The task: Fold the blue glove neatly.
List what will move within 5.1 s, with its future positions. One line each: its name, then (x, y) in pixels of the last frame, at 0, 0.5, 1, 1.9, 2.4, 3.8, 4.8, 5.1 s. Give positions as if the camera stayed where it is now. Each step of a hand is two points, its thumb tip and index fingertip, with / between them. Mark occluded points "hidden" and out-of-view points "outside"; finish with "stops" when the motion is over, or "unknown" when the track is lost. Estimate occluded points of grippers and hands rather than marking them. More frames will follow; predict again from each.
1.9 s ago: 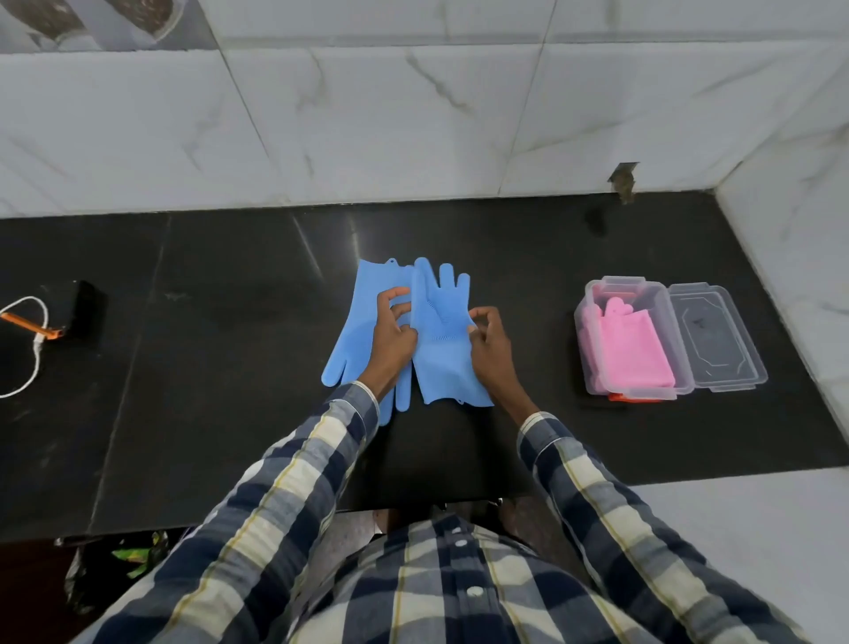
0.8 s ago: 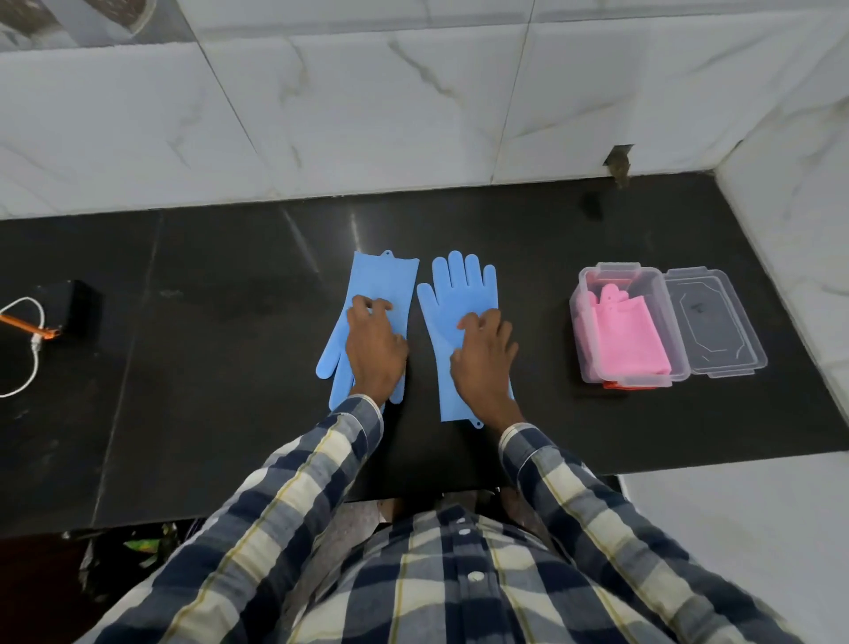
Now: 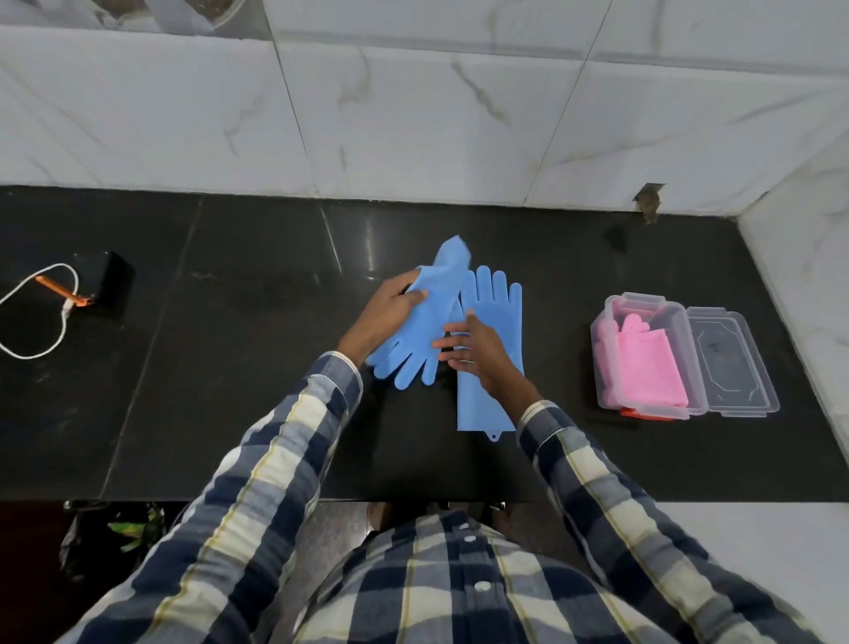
blue rubber glove: (499, 329) (499, 329) (499, 329) (504, 343) (503, 341) (517, 350) (523, 338) (518, 330)
blue rubber glove: (424, 316) (485, 331) (492, 352) (484, 350) (484, 350) (488, 344) (492, 339) (490, 334)
left hand: (424, 295)/(439, 289) (436, 305)/(465, 303) (474, 310)/(475, 305) (464, 306)/(461, 285) (467, 308)/(462, 286) (485, 385)/(460, 366) (477, 338)/(468, 350) (477, 324)/(468, 330)
right hand: (467, 312)/(443, 333) (499, 311)/(488, 302) (507, 339)/(505, 317) (501, 344)/(507, 332) (496, 354)/(512, 337) (550, 397)/(524, 382) (522, 328)/(520, 330) (525, 317)/(527, 307)

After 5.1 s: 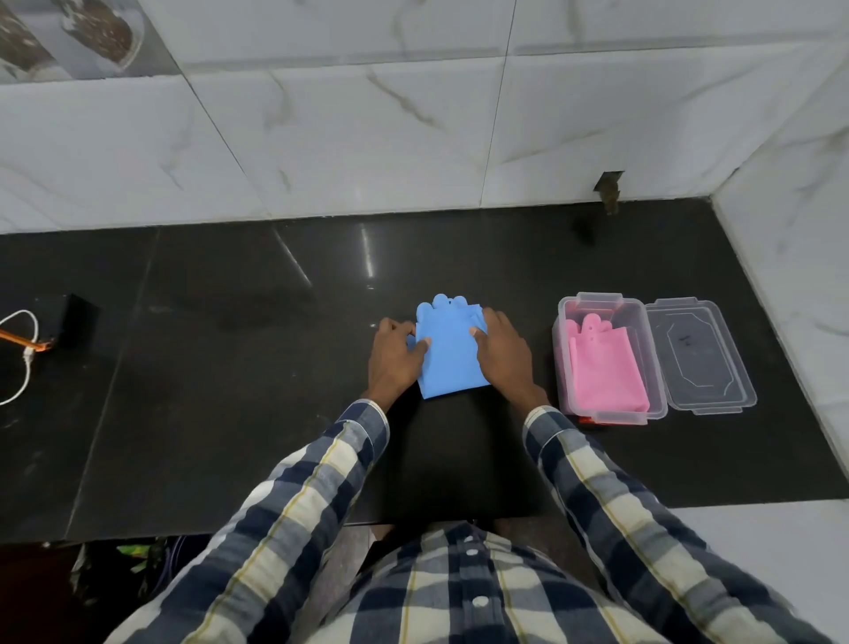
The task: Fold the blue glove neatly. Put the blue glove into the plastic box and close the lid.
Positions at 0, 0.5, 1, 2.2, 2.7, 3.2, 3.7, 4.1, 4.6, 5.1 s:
blue rubber glove: (450, 348) (450, 346) (446, 349) (610, 354) (612, 367) (612, 333) (609, 335) (626, 355) (628, 364) (618, 362)
blue rubber glove: (450, 344) (450, 342) (446, 345) (612, 349) (613, 363) (611, 328) (608, 330) (624, 352) (629, 361) (619, 359)
clear plastic lid: (699, 355) (699, 355) (699, 355) (699, 355) (699, 355) (699, 355) (699, 355) (696, 351) (707, 346) (691, 273)
left hand: (427, 338)/(419, 344) (429, 334)/(413, 327) (433, 329)/(419, 330) (614, 329)/(600, 299) (609, 350)/(614, 321) (610, 370)/(604, 334) (635, 384)/(626, 337) (638, 380)/(630, 331) (613, 340)/(622, 315) (569, 296)/(569, 301)
right hand: (476, 326)/(480, 315) (471, 326)/(491, 319) (464, 324)/(476, 324) (638, 331)/(658, 321) (631, 335)/(648, 332) (635, 331)/(652, 320) (641, 331)/(648, 336) (678, 374)/(691, 376) (688, 369)/(694, 371) (769, 306)/(767, 310)

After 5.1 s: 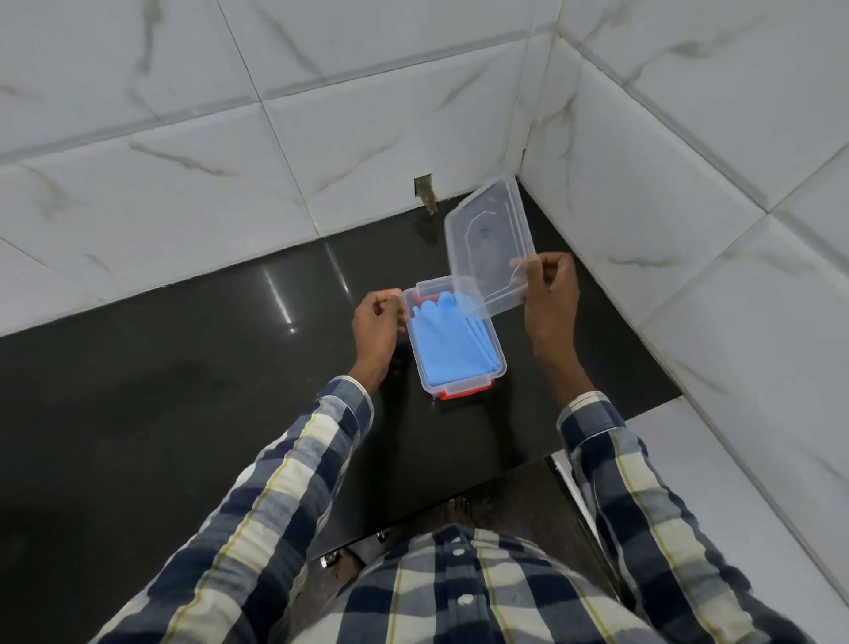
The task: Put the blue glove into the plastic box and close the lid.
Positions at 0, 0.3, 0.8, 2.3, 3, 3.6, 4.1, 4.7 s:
blue rubber glove: (454, 343) (454, 343) (454, 343) (359, 374) (266, 378) stops
blue rubber glove: (454, 340) (454, 340) (454, 340) (356, 374) (263, 378) stops
clear plastic box with red clips: (452, 339) (452, 339) (449, 341) (356, 379) (255, 383) (255, 381) (247, 381) (248, 381)
clear plastic lid: (488, 247) (442, 292) (448, 333) (357, 371) (262, 375) stops
left hand: (395, 296)/(399, 300) (403, 292)/(400, 290) (421, 325)/(410, 317) (306, 352)/(301, 387) (200, 365)/(221, 390) (215, 370)/(220, 387) (200, 364)/(189, 389) (203, 367)/(200, 383)
right hand: (530, 259)/(534, 262) (493, 303)/(489, 314) (474, 319)/(492, 322) (364, 326)/(366, 336) (312, 333)/(322, 341) (313, 332)/(320, 335) (314, 335)/(324, 346) (310, 333)/(313, 336)

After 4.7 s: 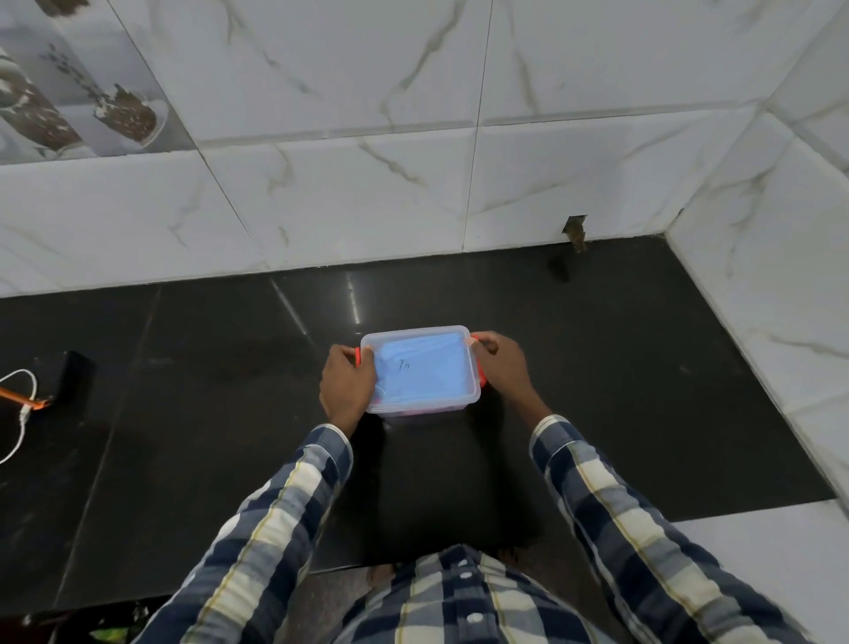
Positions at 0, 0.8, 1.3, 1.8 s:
blue rubber glove: (422, 369) (428, 401) (537, 380) (626, 382)
blue rubber glove: (419, 369) (427, 398) (535, 377) (625, 379)
clear plastic box with red clips: (421, 372) (424, 398) (532, 377) (619, 378)
clear plastic lid: (421, 368) (424, 396) (532, 374) (620, 376)
left hand: (366, 348)/(358, 362) (370, 379)/(374, 389) (503, 356)/(487, 356) (599, 356)/(578, 351)
right hand: (468, 340)/(467, 343) (450, 376)/(455, 380) (562, 362)/(563, 368) (654, 369)/(651, 374)

